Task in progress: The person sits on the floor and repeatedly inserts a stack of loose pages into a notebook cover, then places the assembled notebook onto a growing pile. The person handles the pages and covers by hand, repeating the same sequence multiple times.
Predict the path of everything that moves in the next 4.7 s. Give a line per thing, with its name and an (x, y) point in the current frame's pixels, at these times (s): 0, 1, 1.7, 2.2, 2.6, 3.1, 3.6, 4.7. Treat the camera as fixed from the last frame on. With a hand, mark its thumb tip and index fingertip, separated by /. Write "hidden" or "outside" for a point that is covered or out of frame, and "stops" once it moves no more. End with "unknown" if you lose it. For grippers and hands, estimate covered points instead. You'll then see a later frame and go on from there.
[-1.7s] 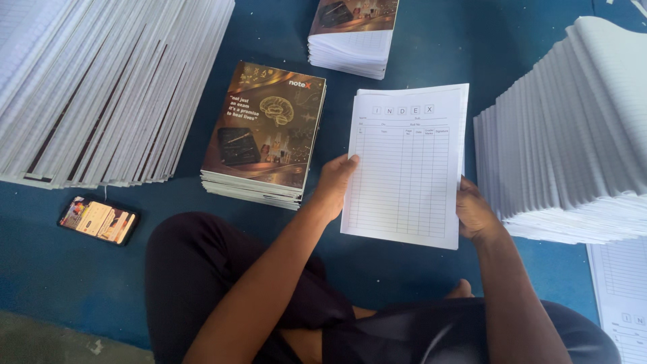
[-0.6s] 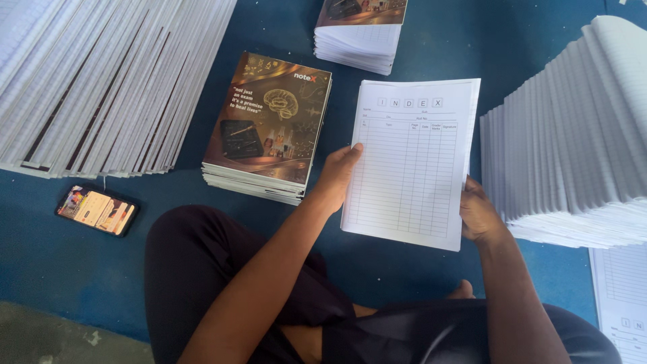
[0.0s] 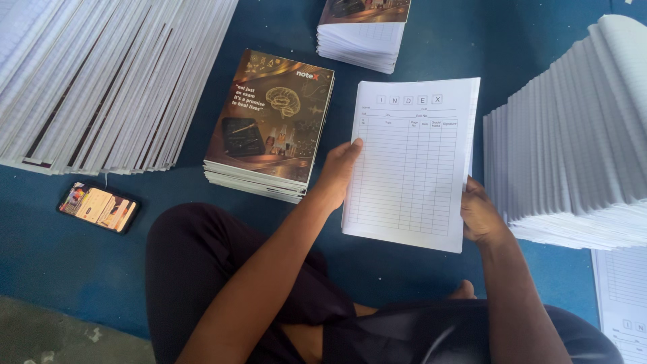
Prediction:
page bundle with index sheet on front: (410, 164) (411, 164) (413, 164) (400, 158) (404, 164) (413, 171) (409, 170) (424, 165)
brown noteX notebook cover: (271, 117) (271, 117) (271, 117) (271, 117) (271, 117) (271, 117) (271, 117) (288, 122)
left hand: (360, 141)/(370, 148) (367, 148)/(374, 153) (376, 155)/(380, 156) (367, 145)/(373, 146) (371, 150)/(385, 149) (374, 155)/(381, 155) (374, 156)/(377, 156) (312, 187)/(316, 155)
right hand: (441, 185)/(438, 175) (440, 185)/(436, 178) (442, 186)/(440, 178) (435, 167)/(432, 166) (471, 154)/(428, 154) (469, 163)/(442, 161) (426, 182)/(433, 170) (438, 174)/(444, 158)

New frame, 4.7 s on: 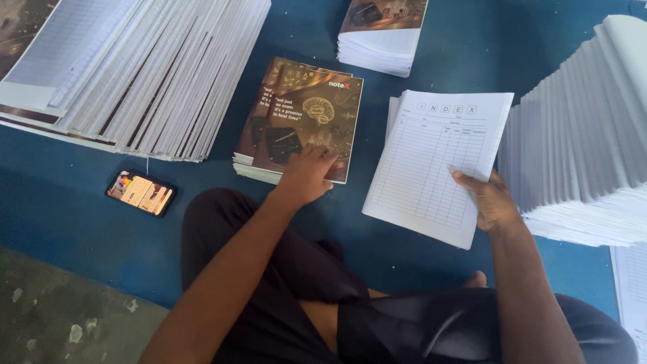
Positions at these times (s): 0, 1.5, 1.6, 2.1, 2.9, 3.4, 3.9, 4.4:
page bundle with index sheet on front: (440, 167) (450, 164) (449, 164) (451, 164) (430, 161) (449, 153) (466, 148) (471, 134)
brown noteX notebook cover: (309, 123) (316, 118) (317, 118) (316, 119) (345, 134) (386, 139) (396, 150) (402, 154)
left hand: (330, 187)/(334, 156) (331, 144)/(330, 147) (334, 145)/(333, 147) (335, 144)/(335, 150) (380, 177)/(372, 176) (410, 197)/(404, 192) (340, 133)/(328, 114) (351, 142)/(356, 127)
right hand: (453, 175)/(460, 161) (463, 173)/(472, 160) (463, 173)/(471, 160) (464, 173)/(471, 161) (429, 168)/(434, 154) (427, 169)/(429, 158) (433, 171)/(433, 155) (434, 175)/(433, 157)

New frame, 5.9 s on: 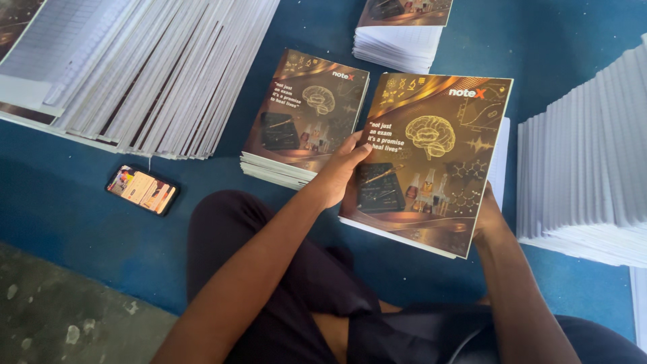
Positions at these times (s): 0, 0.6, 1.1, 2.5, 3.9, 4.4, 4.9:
brown noteX notebook cover: (426, 162) (431, 160) (425, 157) (397, 118) outside outside (416, 2)
left hand: (368, 146)/(376, 135) (378, 153)/(387, 140) (378, 152)/(382, 138) (351, 131)/(354, 111) (375, 8)/(376, 15) (371, 36)/(368, 37) (371, 37)/(367, 24)
right hand: (449, 183)/(448, 171) (456, 178)/(452, 167) (451, 177)/(451, 167) (417, 197)/(417, 181) (440, 37)/(442, 39) (431, 64)/(432, 67) (431, 72)/(453, 58)

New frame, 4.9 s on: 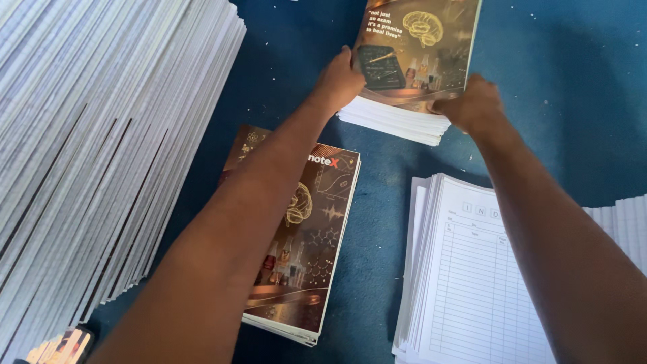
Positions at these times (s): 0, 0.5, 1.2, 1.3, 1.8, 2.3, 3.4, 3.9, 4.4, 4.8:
folded white index sheet: (483, 275) (483, 275) (483, 275) (483, 275) (483, 275) (483, 275) (483, 275) (483, 275) (479, 260) (481, 271)
left hand: (360, 67)/(355, 50) (359, 73)/(363, 40) (361, 80)/(367, 50) (351, 88)/(356, 60) (327, 163)/(330, 139) (334, 241)/(324, 198) (327, 252)/(321, 211) (363, 256)/(364, 231) (372, 267)/(375, 248) (388, 271)/(387, 251)
right hand: (434, 108)/(459, 90) (429, 107)/(446, 90) (440, 93)/(444, 83) (443, 87)/(449, 73) (427, 129)/(443, 109) (402, 205)/(413, 183) (440, 258)/(454, 239) (498, 275)/(520, 276) (504, 264)/(504, 261) (493, 257)/(493, 256)

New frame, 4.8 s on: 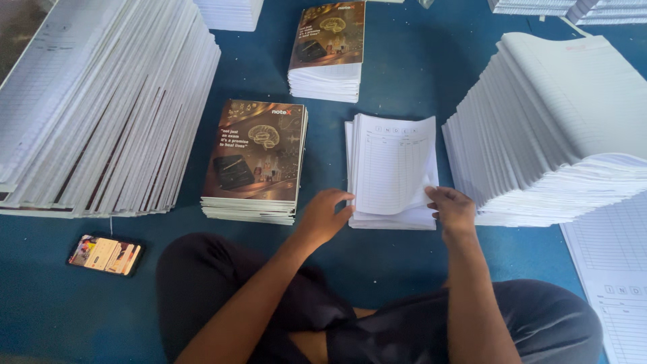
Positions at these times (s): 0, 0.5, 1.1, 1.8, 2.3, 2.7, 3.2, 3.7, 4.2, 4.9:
folded white index sheet: (396, 166) (395, 156) (398, 166) (369, 166) (371, 170) (370, 172) (381, 167) stops
folded bundle of lined pages: (581, 94) (581, 94) (581, 94) (581, 94) (581, 94) (581, 94) (581, 94) (581, 94) (577, 104) (525, 132)
left hand: (352, 209)/(350, 197) (407, 168)/(391, 187) (377, 162)/(373, 162) (300, 167)/(296, 170) (303, 181)/(295, 165) (302, 174)/(293, 162) (335, 177)/(333, 166) (397, 176)/(397, 163) (483, 110)/(482, 130) (460, 135)/(467, 140)
right hand: (428, 189)/(430, 192) (407, 192)/(413, 196) (423, 196)/(430, 200) (448, 204)/(447, 211) (458, 209)/(460, 211) (451, 213)/(464, 219) (503, 158)/(506, 155) (552, 159)/(573, 141) (523, 156)/(542, 146) (594, 165)/(639, 178)

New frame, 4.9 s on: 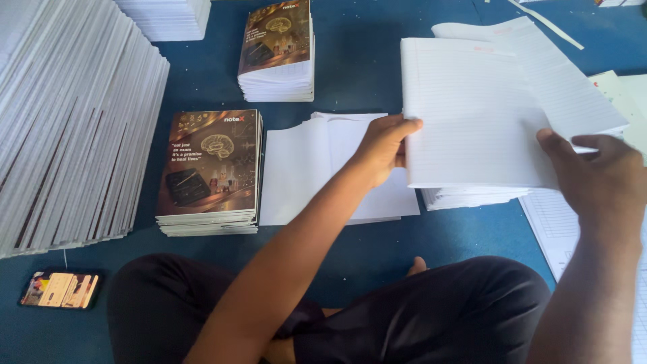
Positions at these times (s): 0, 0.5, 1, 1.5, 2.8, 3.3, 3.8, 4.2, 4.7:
folded white index sheet: (327, 167) (327, 167) (327, 167) (327, 167) (300, 164) (323, 155) (347, 170) (340, 169) (339, 168)
folded bundle of lined pages: (478, 113) (441, 139) (407, 149) (405, 142) (388, 160) (387, 165) (411, 152) stops
left hand: (418, 123)/(426, 127) (378, 151)/(385, 154) (350, 164)/(357, 165) (313, 192)/(315, 200) (311, 206)/(312, 206) (318, 218)/(324, 189) (321, 204)/(314, 186) (312, 177)/(321, 173) (314, 178)/(327, 178)
right hand: (544, 137)/(587, 145) (481, 169)/(481, 163) (427, 171)/(442, 155) (425, 156)/(427, 142) (409, 168)/(417, 155) (396, 175)/(402, 164) (395, 177)/(400, 170) (394, 176)/(397, 167) (393, 181)/(395, 165)

